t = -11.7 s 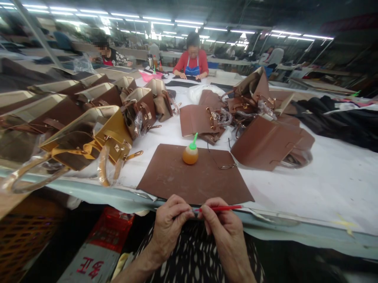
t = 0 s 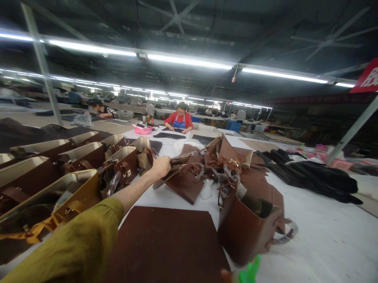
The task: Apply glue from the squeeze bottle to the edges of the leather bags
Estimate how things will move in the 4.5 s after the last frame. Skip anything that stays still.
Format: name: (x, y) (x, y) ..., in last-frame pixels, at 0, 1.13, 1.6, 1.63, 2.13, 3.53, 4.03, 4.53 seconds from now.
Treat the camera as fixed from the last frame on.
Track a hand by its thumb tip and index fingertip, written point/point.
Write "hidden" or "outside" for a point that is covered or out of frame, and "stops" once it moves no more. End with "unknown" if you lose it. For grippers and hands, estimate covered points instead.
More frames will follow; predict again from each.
glue squeeze bottle with green nozzle: hidden (310, 272) (262, 222) (265, 220) (214, 218) (219, 211) (226, 217) (221, 215)
brown leather handbag with wrapped handles: (175, 168) hidden hidden hidden hidden (158, 256) (172, 244) (178, 241)

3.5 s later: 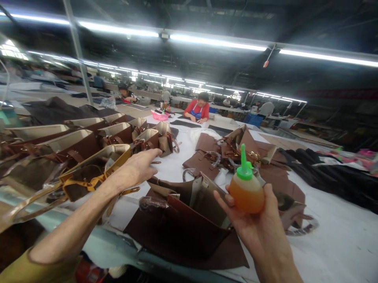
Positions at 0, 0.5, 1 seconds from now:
glue squeeze bottle with green nozzle: (246, 191) (253, 198) (247, 195)
brown leather handbag with wrapped handles: (188, 216) (194, 213) (197, 212)
left hand: (156, 171)/(164, 159) (199, 199)/(191, 176) (201, 187)/(202, 187)

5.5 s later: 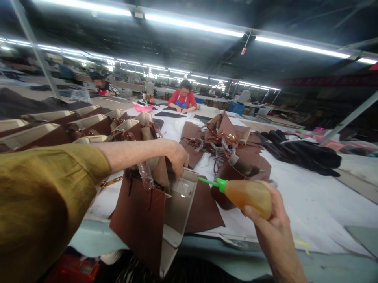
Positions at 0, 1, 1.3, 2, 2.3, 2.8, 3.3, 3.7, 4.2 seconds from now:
glue squeeze bottle with green nozzle: (246, 197) (235, 193) (233, 194) (232, 200) (227, 220) (223, 233) (235, 205) (224, 199) (213, 208)
brown leather handbag with wrapped handles: (155, 214) (155, 209) (155, 211) (155, 214) (156, 212) (156, 212) (157, 193) (158, 196) (156, 198)
left hand: (179, 179)/(179, 178) (177, 180)/(177, 177) (177, 181)/(178, 177) (178, 182)/(177, 177) (177, 182)/(178, 178) (177, 183)/(178, 179) (175, 166)/(179, 158) (171, 185)/(176, 173) (173, 184)/(178, 175)
right hand: (244, 203)/(256, 183) (238, 200)/(246, 182) (234, 200)/(242, 182) (233, 206)/(240, 188) (227, 226)/(234, 205) (222, 242)/(229, 217) (236, 212)/(245, 193) (222, 206)/(232, 188) (209, 213)/(217, 196)

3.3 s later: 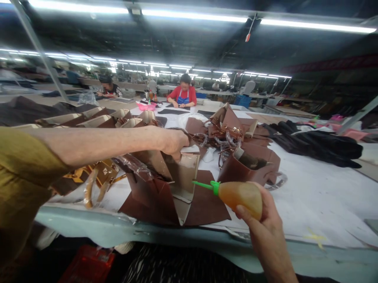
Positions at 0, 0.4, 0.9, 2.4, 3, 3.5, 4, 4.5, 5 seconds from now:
glue squeeze bottle with green nozzle: (239, 197) (227, 192) (217, 201) (218, 209) (219, 214) (219, 223) (218, 215) (217, 219) (219, 236)
brown leather handbag with wrapped handles: (161, 187) (162, 190) (161, 192) (153, 215) (152, 221) (150, 228) stops
left hand: (177, 160)/(181, 152) (174, 179)/(179, 168) (176, 178)/(181, 169) (158, 194)/(164, 195) (158, 200)/(160, 205) (155, 206)/(159, 210) (156, 209)/(162, 211) (156, 207)/(161, 212) (156, 209)/(158, 213)
right hand: (239, 204)/(250, 185) (225, 199)/(236, 181) (213, 205)/(222, 190) (218, 208)/(223, 201) (218, 211)/(221, 205) (220, 220)/(220, 215) (216, 212)/(222, 207) (217, 215)/(220, 212) (218, 229)/(218, 224)

